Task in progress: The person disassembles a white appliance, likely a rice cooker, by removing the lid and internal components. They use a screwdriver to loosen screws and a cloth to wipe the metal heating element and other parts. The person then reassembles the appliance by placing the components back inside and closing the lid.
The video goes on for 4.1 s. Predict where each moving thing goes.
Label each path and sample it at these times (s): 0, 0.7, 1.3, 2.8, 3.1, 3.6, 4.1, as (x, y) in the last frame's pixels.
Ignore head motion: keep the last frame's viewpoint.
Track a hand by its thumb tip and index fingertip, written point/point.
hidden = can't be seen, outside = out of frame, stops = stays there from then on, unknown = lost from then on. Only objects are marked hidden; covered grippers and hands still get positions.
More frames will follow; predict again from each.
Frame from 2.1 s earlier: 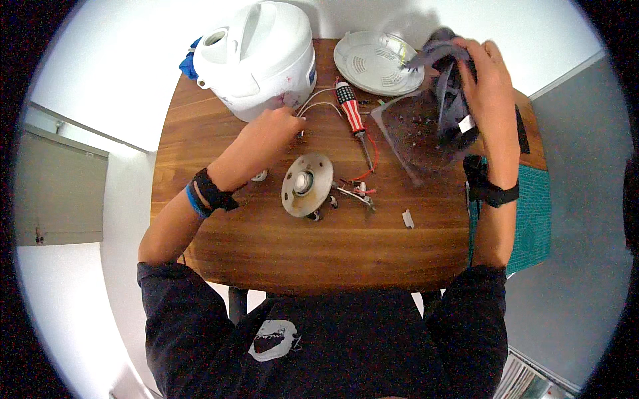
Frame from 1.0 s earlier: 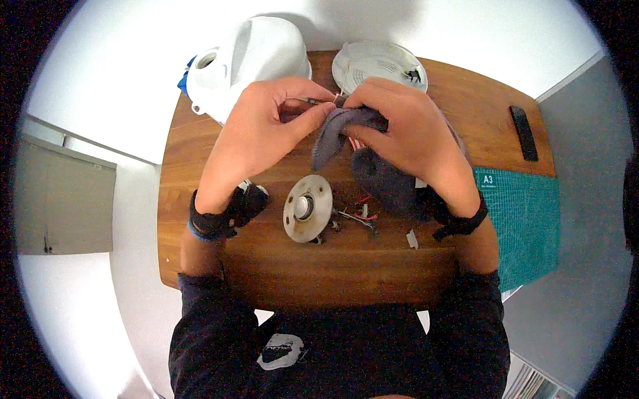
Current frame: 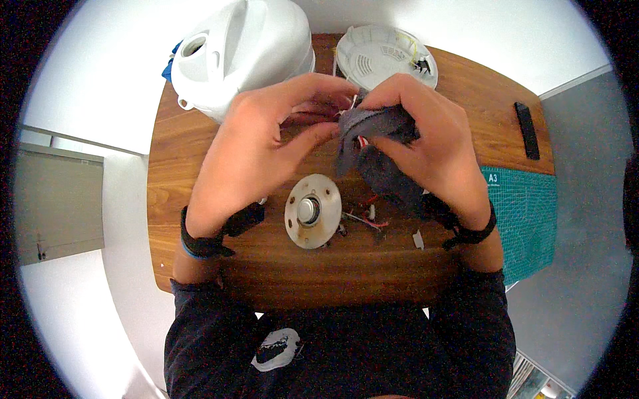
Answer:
dark grey cloth: (384, 150) (381, 164) (386, 158) (384, 157) (393, 150) (385, 162) (384, 161)
small metal plate with two white wires: (341, 111) (340, 111) (347, 98) hidden (337, 107) (341, 104) (345, 101)
left hand: (323, 130)/(348, 96) (332, 118)/(350, 97) (324, 108)/(337, 81) (333, 131)/(357, 101) (320, 117)/(338, 97) (328, 117)/(346, 105) (330, 122)/(337, 70)
right hand: (370, 136)/(370, 102) (367, 144)/(366, 119) (381, 129)/(381, 100) (383, 126)/(380, 100) (393, 104)/(395, 73) (367, 138)/(364, 107) (369, 139)/(377, 113)

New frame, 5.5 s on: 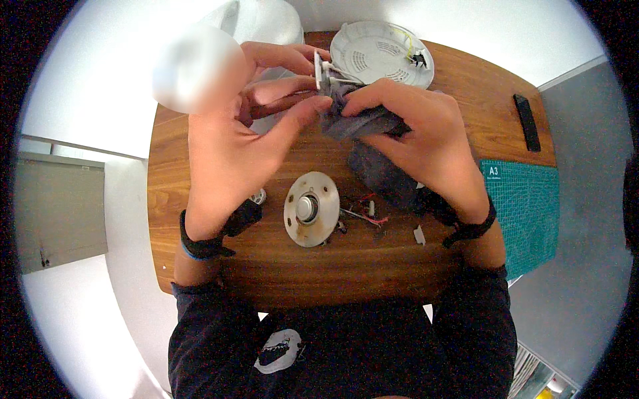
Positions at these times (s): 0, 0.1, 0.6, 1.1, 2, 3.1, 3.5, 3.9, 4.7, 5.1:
dark grey cloth: (379, 158) (378, 156) (380, 148) (426, 119) (447, 122) (387, 121) (399, 127) (414, 113) (385, 135) (396, 112)
small metal plate with two white wires: (321, 73) (317, 72) (306, 62) (276, 65) (264, 75) (341, 114) (346, 112) (347, 105) (341, 114) (350, 122)
left hand: (320, 105)/(308, 63) (315, 104)/(303, 63) (299, 89)/(287, 48) (268, 70)/(281, 38) (253, 54)/(263, 46) (326, 105)/(328, 97) (329, 104)/(327, 94) (327, 103)/(324, 94) (330, 109)/(329, 109) (335, 115)/(334, 112)
right hand: (362, 135)/(354, 105) (361, 134)/(352, 104) (381, 117)/(373, 88) (465, 47)/(464, 42) (466, 50)/(474, 49) (369, 129)/(373, 97) (385, 122)/(379, 96) (411, 79)/(414, 43) (375, 145)/(365, 109) (375, 116)/(373, 84)

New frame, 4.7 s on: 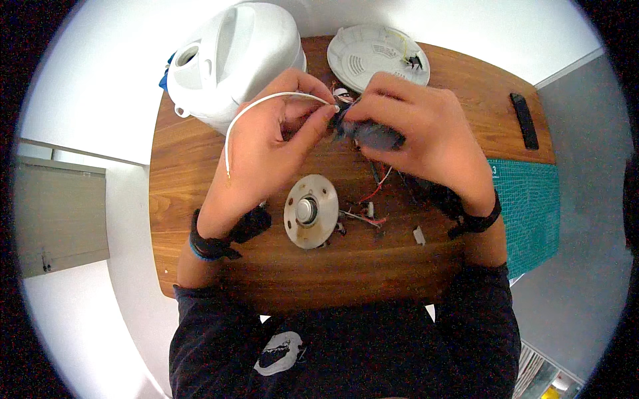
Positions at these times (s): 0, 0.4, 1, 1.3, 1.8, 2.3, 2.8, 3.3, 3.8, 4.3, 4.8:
dark grey cloth: (381, 137) (391, 113) (378, 129) (384, 135) (389, 137) (370, 137) (389, 140) (427, 157) (449, 120) (463, 87) (463, 87)
small metal plate with two white wires: (337, 117) (347, 124) (339, 134) (332, 118) (329, 113) (330, 104) (329, 98) (354, 130) (344, 151) (349, 133) (349, 138)
left hand: (327, 112)/(326, 113) (331, 118)/(331, 116) (328, 117)/(325, 109) (315, 105)/(310, 105) (314, 98)/(309, 92) (316, 105)/(310, 107) (309, 91)/(300, 85) (330, 117)/(330, 105) (330, 134)/(327, 125) (328, 135)/(325, 124) (332, 140)/(328, 136)
right hand: (371, 147)/(361, 112) (371, 118)/(368, 86) (376, 128)/(358, 108) (380, 134)/(360, 111) (378, 125)/(361, 102) (371, 139)/(352, 117) (386, 148)/(375, 120) (416, 127)/(409, 97) (475, 57)/(466, 24) (441, 119)/(434, 99) (439, 119)/(432, 87)

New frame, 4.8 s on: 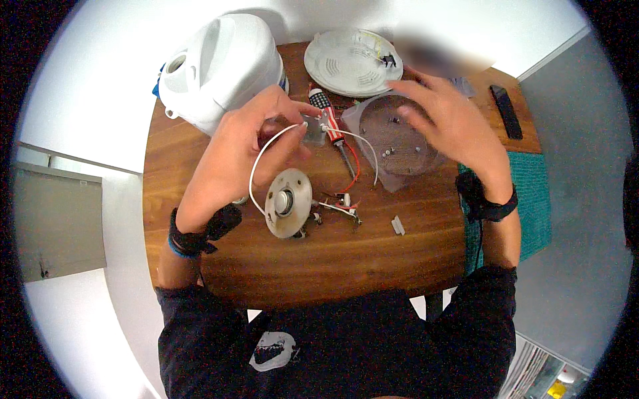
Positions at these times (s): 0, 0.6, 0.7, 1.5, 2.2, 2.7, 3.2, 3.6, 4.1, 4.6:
small metal plate with two white wires: (315, 129) (316, 141) (321, 146) (301, 164) (256, 152) (258, 158) (260, 159) (264, 161) (264, 163) (282, 136)
left hand: (300, 132)/(296, 128) (297, 146)/(306, 133) (300, 153)/(313, 143) (310, 195)/(328, 134) (266, 168)/(273, 130) (263, 176)/(274, 141) (266, 175)/(274, 145) (269, 175)/(273, 147) (268, 175)/(275, 145) (276, 200)/(300, 166)
right hand: (407, 109)/(397, 78) (338, 151)/(333, 137) (336, 158)/(338, 153) (344, 181)/(332, 171) (363, 150)/(348, 136) (363, 156)/(345, 139) (362, 157)/(348, 146) (363, 160)/(348, 148) (364, 164)/(352, 153) (375, 160)/(367, 153)

